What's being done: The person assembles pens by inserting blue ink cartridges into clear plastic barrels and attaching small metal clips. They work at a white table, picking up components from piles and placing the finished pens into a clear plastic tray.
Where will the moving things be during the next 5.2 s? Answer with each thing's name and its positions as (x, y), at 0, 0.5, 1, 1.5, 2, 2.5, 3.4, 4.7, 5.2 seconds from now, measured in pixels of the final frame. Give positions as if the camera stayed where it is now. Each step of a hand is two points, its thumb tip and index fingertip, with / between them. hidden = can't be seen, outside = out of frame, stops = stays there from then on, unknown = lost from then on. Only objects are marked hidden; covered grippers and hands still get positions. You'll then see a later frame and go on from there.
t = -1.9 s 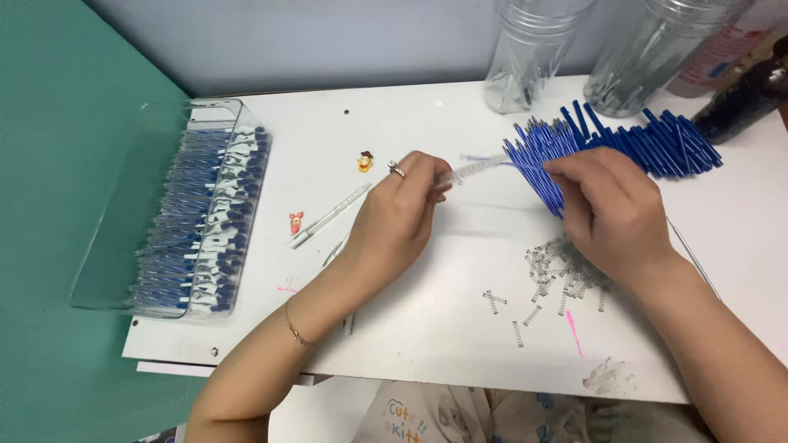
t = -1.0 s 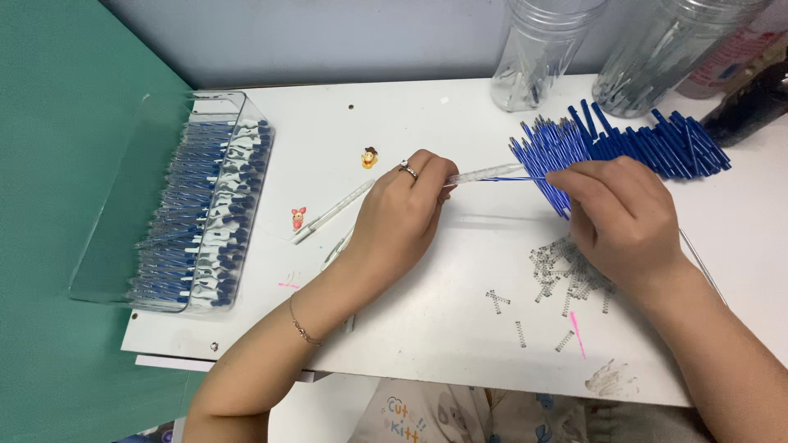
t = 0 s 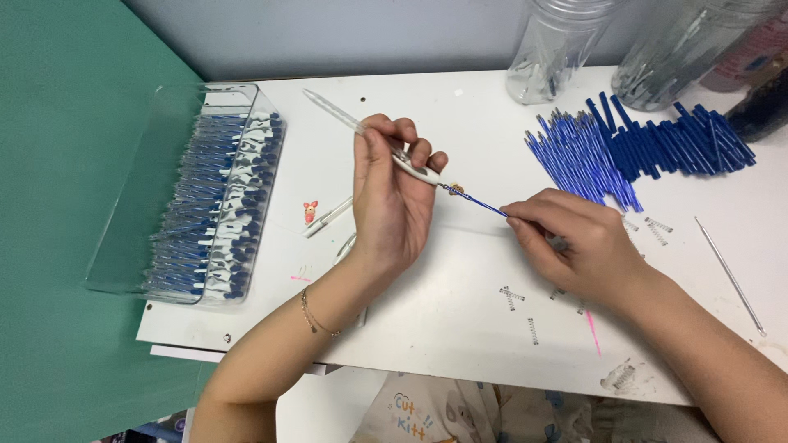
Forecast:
clear pen barrel with white clip: (372, 137) (368, 135) (430, 165) (420, 162) (425, 157) (434, 164) (425, 164) (439, 183) (537, 189)
thin blue ink cartridge: (486, 206) (489, 203) (502, 236) (500, 260) (500, 260) (500, 260) (500, 260) (471, 195) (530, 193)
left hand: (363, 131)/(389, 131) (361, 131)/(388, 132) (429, 162)/(453, 165) (420, 156)/(438, 166) (430, 152)/(450, 168) (438, 157)/(457, 172) (454, 197)/(436, 162) (485, 203)/(468, 197) (499, 212)/(522, 197)
right hand: (512, 218)/(503, 213) (519, 219)/(508, 216) (520, 207)/(512, 198) (718, 165)/(707, 185) (627, 405)/(621, 396) (652, 410)/(633, 395) (626, 302)/(594, 272) (510, 218)/(497, 188) (643, 120)/(650, 81)

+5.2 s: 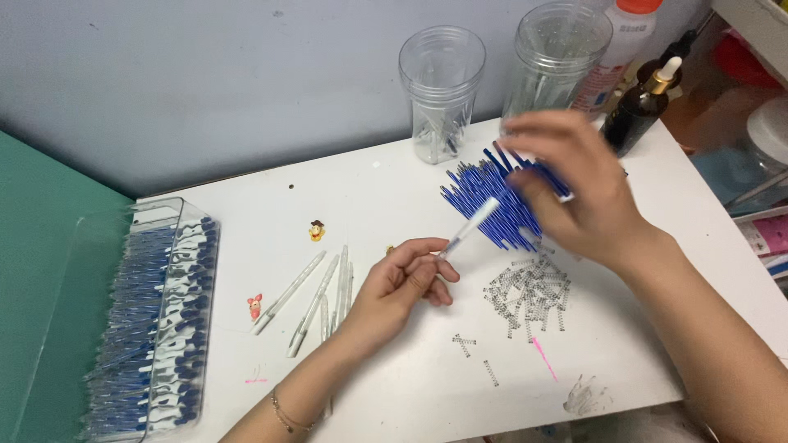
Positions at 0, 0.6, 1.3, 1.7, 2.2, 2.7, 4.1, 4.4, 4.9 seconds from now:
clear pen barrel with white clip: (458, 237) (437, 242) (433, 258) (448, 271) (449, 272) (455, 274) (460, 281) (435, 257) (117, 302)
thin blue ink cartridge: (453, 242) (434, 249) (436, 262) (450, 278) (451, 279) (453, 280) hidden (434, 261) (111, 305)
dark blue pen plunger tube: hidden hidden (520, 197) (478, 236) (470, 244) (477, 240) hidden (448, 220) (167, 275)
left hand: (431, 266)/(447, 247) (426, 259)/(447, 249) (440, 272)/(458, 271) (446, 281)/(472, 281) (447, 284)/(474, 285) (445, 282)/(467, 291) (452, 292)/(473, 290) (424, 272)/(447, 273) (63, 347)/(82, 318)
right hand: (514, 170)/(506, 142) (520, 189)/(529, 191) (544, 178)/(518, 183) (497, 233)/(469, 210) (488, 247)/(452, 218) (498, 237)/(464, 210) (459, 270)/(421, 257) (490, 236)/(473, 160) (473, 226)/(455, 206)

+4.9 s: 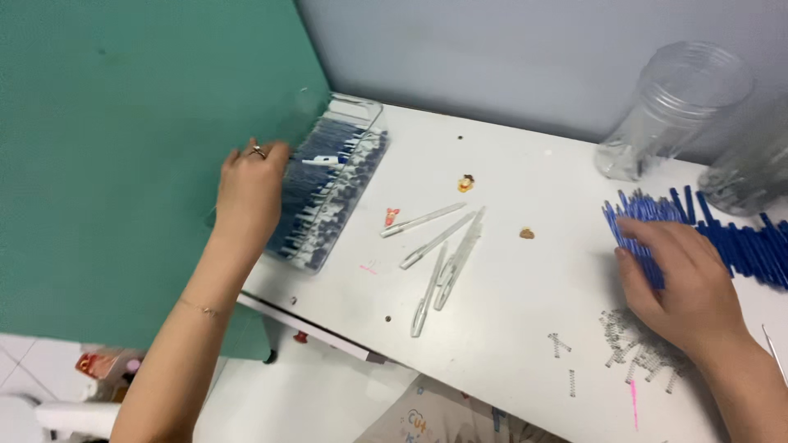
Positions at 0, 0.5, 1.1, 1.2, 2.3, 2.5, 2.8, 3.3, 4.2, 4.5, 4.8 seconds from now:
clear pen barrel with white clip: (424, 219) (424, 219) (416, 191) (439, 182) (542, 216) (546, 221) (550, 228) (533, 203) (488, 193) (497, 200) (500, 204)
thin blue ink cartridge: hidden hidden hidden hidden (602, 244) (603, 245) (591, 250) (615, 241) (575, 273) (583, 273) (579, 259)
small metal spring: (555, 346) (555, 346) (555, 346) (555, 346) (554, 233) (555, 235) (552, 242) (588, 236) (542, 249) hidden hidden
small metal spring: (561, 342) (561, 342) (561, 342) (561, 342) (558, 232) (559, 235) (562, 240) (560, 258) (556, 295) stops
left hand: (259, 173)/(278, 160) (257, 194)/(294, 156) (401, 207)/(403, 203) (417, 202)/(419, 192) (540, 234)/(540, 231) (540, 236)/(541, 234) (545, 243)/(545, 238) (535, 227)/(541, 223) (479, 185)/(501, 193) (487, 194)/(512, 200) (497, 199)/(524, 193)
right hand: (626, 253)/(621, 225) (620, 262)/(602, 240) (622, 258)/(634, 257) (623, 258)/(632, 256) (638, 250)/(626, 246) (641, 249)/(626, 247) (627, 254)/(613, 255) (625, 243)/(618, 236) (583, 276)/(571, 269) (587, 272)/(577, 265) (599, 267)/(594, 248)

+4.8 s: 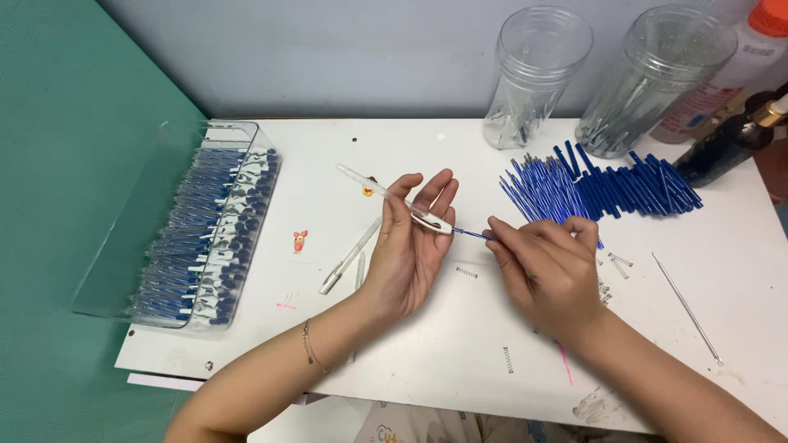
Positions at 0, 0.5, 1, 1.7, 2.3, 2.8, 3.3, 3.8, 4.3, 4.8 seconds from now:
clear pen barrel with white clip: (394, 199) (428, 213) (480, 242) (477, 237) (486, 252) (478, 237) (477, 240) (482, 243) (494, 265) (512, 294)
thin blue ink cartridge: (478, 235) (459, 227) (498, 233) (477, 236) (487, 250) (480, 236) (480, 239) (482, 243) (492, 266) hidden
dark blue pen plunger tube: hidden hidden hidden hidden (588, 167) (555, 190) (551, 212) (538, 227) (535, 246) (516, 281)
left hand: (389, 194)/(415, 181) (443, 219)/(460, 211) (451, 275)/(493, 233) (467, 244)/(486, 246) (477, 262)/(494, 262) (468, 245)/(488, 247) (467, 245)/(485, 248) (467, 248)/(487, 246) (479, 264)/(499, 268) (496, 301)/(496, 311)
right hand: (497, 238)/(488, 222) (499, 240)/(489, 223) (554, 219)/(532, 202) (590, 177)/(597, 172) (605, 180)/(608, 178) (579, 197)/(588, 188) (586, 196)/(568, 202) (575, 219)/(545, 217) (556, 244)/(537, 229) (523, 270)/(513, 251)

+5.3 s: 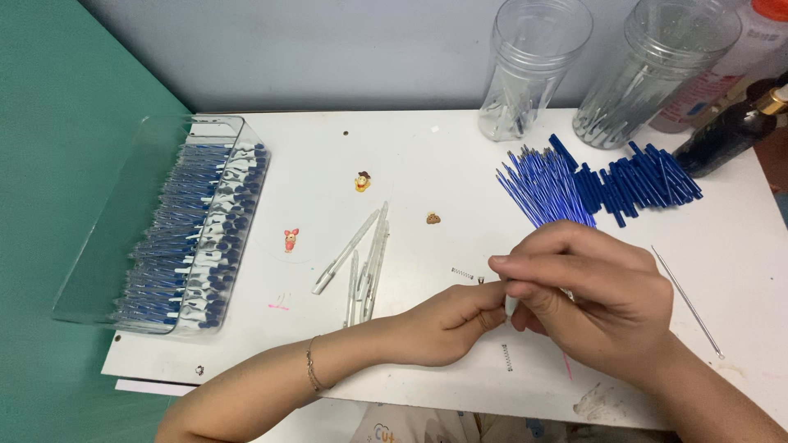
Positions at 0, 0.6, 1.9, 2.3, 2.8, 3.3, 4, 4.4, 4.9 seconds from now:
clear pen barrel with white clip: (510, 304) (512, 295) (517, 298) (513, 301) (512, 293) (512, 293) (519, 283) (519, 284) (517, 296)
dark blue pen plunger tube: (518, 284) (519, 287) hidden hidden hidden hidden (566, 274) (569, 283) hidden
left hand: (505, 310)/(515, 328) (492, 301)/(519, 310) (492, 295)/(526, 293) (485, 289)/(521, 293) (488, 289)/(520, 292) (488, 292)/(521, 295) (484, 292)/(523, 289) (482, 288)/(522, 287) (493, 291)/(520, 293)
right hand: (514, 284)/(498, 262) (534, 281)/(519, 266) (545, 301)/(529, 298) (531, 331)/(506, 325) (524, 347)/(509, 320) (541, 305)/(522, 313) (594, 275)/(594, 270) (599, 287)/(596, 281) (566, 340)/(538, 316)

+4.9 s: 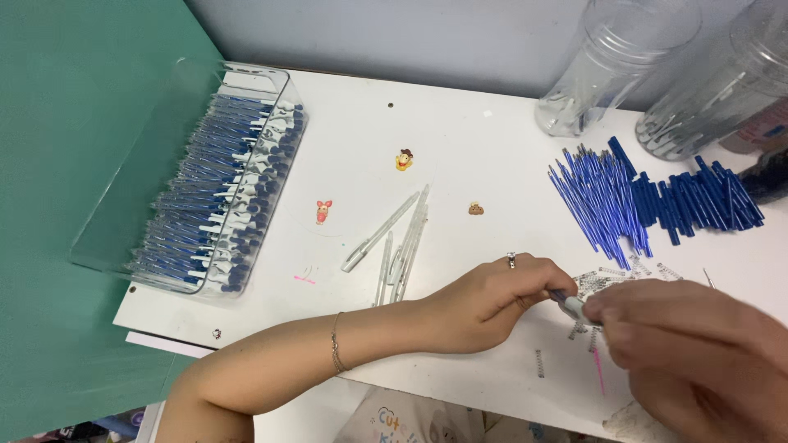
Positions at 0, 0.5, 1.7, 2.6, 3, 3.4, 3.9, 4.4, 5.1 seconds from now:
clear pen barrel with white clip: (566, 302) (565, 321) (573, 275) hidden hidden hidden hidden hidden hidden
clear pen barrel with white clip: (380, 231) (380, 231) (380, 231) (380, 231) (380, 231) (376, 227) (515, 193) (499, 186) (460, 164)
thin blue ink cartridge: (560, 297) hidden (565, 277) hidden hidden hidden hidden hidden hidden
small metal spring: hidden (498, 270) (498, 270) (498, 270) (498, 270) (498, 270) (529, 240) (518, 222) (488, 191)
left hand: (539, 293)/(570, 299) (529, 306)/(578, 317) (548, 290)/(574, 287) (164, 217)/(214, 189) (163, 204)/(197, 165) (360, 241)/(353, 230) (527, 222)/(515, 211) (500, 213)/(500, 226) (486, 201)/(503, 184)
right hand: (633, 357)/(610, 328) (602, 397)/(565, 356) (629, 268)/(606, 230) (558, 235)/(557, 213) (556, 233)/(548, 226) (532, 266)/(532, 244) (537, 242)/(538, 233) (584, 217)/(585, 197) (596, 208)/(589, 207)

